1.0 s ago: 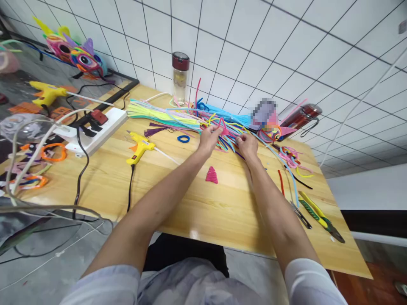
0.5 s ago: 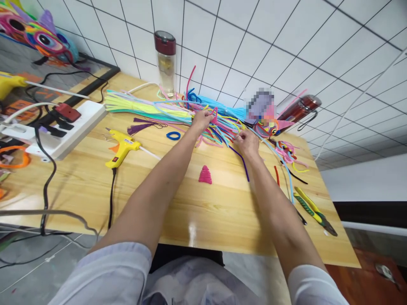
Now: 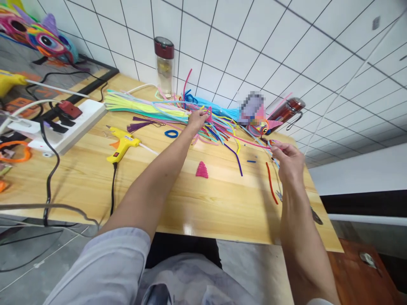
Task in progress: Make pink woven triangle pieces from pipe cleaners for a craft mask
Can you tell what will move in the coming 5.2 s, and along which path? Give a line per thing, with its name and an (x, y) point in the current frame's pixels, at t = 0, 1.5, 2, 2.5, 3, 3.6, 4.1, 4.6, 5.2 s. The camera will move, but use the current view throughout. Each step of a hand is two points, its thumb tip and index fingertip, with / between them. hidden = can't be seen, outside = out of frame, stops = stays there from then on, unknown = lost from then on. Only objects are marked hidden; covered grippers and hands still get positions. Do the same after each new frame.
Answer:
partly woven pink triangle frame: (209, 116) (214, 154) (216, 158) stops
long pink pipe cleaner: (248, 142) (265, 197) (255, 188) (255, 187) (255, 189) stops
left hand: (209, 116)/(207, 117) (217, 155)/(212, 157) (218, 158)/(213, 161) stops
right hand: (271, 147)/(273, 147) (220, 158)/(221, 154) (220, 161)/(219, 157) (221, 163)/(219, 158) (220, 163)/(219, 165) (221, 164)/(219, 166) (221, 165)/(219, 166) (221, 164)/(219, 165) (223, 159)/(217, 157)

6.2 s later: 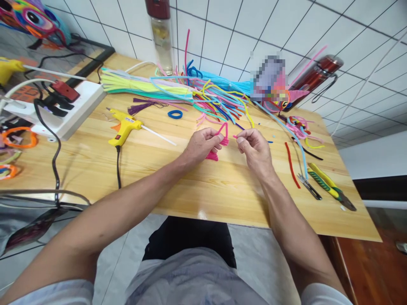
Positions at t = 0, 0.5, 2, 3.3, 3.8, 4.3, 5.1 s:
long pink pipe cleaner: (239, 139) (246, 149) (244, 144) (271, 167) (274, 174) (247, 158) (283, 153)
right hand: (235, 135)/(237, 139) (230, 141)/(232, 142) (233, 143)/(235, 142) (233, 139)/(228, 143) (231, 139)/(231, 143) (232, 144)/(235, 151) (235, 137)/(233, 144)

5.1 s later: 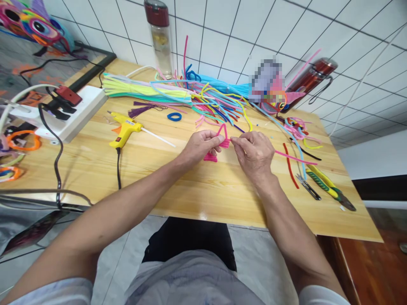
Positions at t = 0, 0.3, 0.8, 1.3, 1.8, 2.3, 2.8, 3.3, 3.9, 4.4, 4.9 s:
long pink pipe cleaner: (280, 153) (273, 162) (248, 147) (248, 147) (247, 147) (247, 148) (246, 147) (245, 142) (242, 145) (239, 147) (244, 138)
left hand: (229, 137)/(220, 143) (228, 137)/(220, 142) (229, 139)/(222, 143) (228, 141)/(222, 143) (227, 142)/(221, 143) (228, 142)/(222, 144) (228, 142)/(221, 143) (228, 143)/(223, 142) (228, 145)/(222, 143) (224, 145)/(220, 143) (229, 145)/(223, 143)
right hand: (232, 138)/(231, 145) (230, 141)/(227, 138) (236, 143)/(234, 148) (236, 143)/(235, 148) (236, 144)/(236, 148) (235, 144)/(235, 149) (236, 145)/(236, 149) (228, 143)/(231, 142) (229, 146)/(231, 148) (228, 146)/(228, 150) (233, 140)/(235, 147)

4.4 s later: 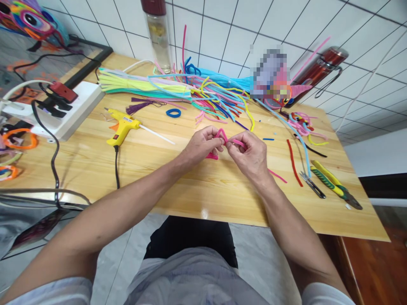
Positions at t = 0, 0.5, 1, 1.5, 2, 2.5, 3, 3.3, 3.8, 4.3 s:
partly woven pink triangle frame: (222, 136) (227, 137) (228, 139) (230, 141) (230, 142) (229, 137) (228, 136) (228, 136) stops
long pink pipe cleaner: (240, 144) (246, 135) (243, 136) (242, 136) (242, 136) (242, 135) (242, 136) (241, 132) (239, 135) (247, 143)
left hand: (225, 142)/(221, 140) (230, 142)/(224, 140) (232, 140)/(222, 138) (234, 141)/(226, 143) (235, 143)/(228, 145) (233, 138)/(224, 138) (231, 140)/(224, 139) (231, 139)/(223, 138) stops
right hand: (229, 143)/(229, 147) (234, 136)/(236, 144) (229, 138)/(236, 146) (229, 140)/(238, 147) (228, 138)/(240, 147) (230, 139)/(235, 140) (231, 142)/(235, 140) (235, 135)/(237, 136) (238, 137)/(240, 140) (235, 140)/(238, 145)

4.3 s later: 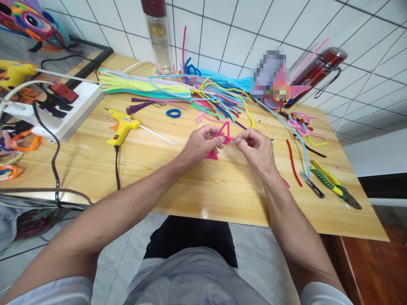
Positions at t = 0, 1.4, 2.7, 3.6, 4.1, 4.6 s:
long pink pipe cleaner: (247, 143) (247, 146) (238, 135) (239, 140) (236, 136) (235, 136)

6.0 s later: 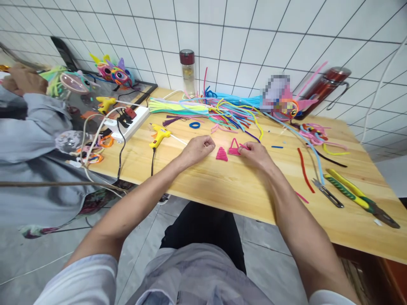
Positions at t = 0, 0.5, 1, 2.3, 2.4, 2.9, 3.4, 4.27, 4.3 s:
partly woven pink triangle frame: (234, 148) (233, 149) (232, 150) (232, 150) (232, 150) (234, 151) (234, 151) (236, 134) (236, 134)
long pink pipe cleaner: (245, 147) (242, 146) (294, 172) (294, 172) (294, 172) (294, 172) (294, 172) (281, 161) (280, 160)
yellow hot glue gun: (160, 135) (160, 135) (161, 133) (265, 152) (273, 150) (274, 151) (274, 153) (267, 134) (265, 134)
left hand: (212, 147)/(213, 150) (217, 150)/(217, 149) (160, 143)/(155, 141) (251, 172)/(249, 168) (242, 163)/(240, 164) (233, 154)/(228, 150) (231, 153)/(231, 150) (235, 134)/(228, 132) (235, 133)/(228, 131)
right hand: (239, 149)/(245, 155) (238, 149)/(242, 155) (247, 146)/(245, 148) (256, 153)/(245, 153) (262, 152)/(254, 151) (262, 160)/(260, 154) (263, 160)/(260, 158) (250, 136)/(254, 133) (248, 135)/(252, 132)

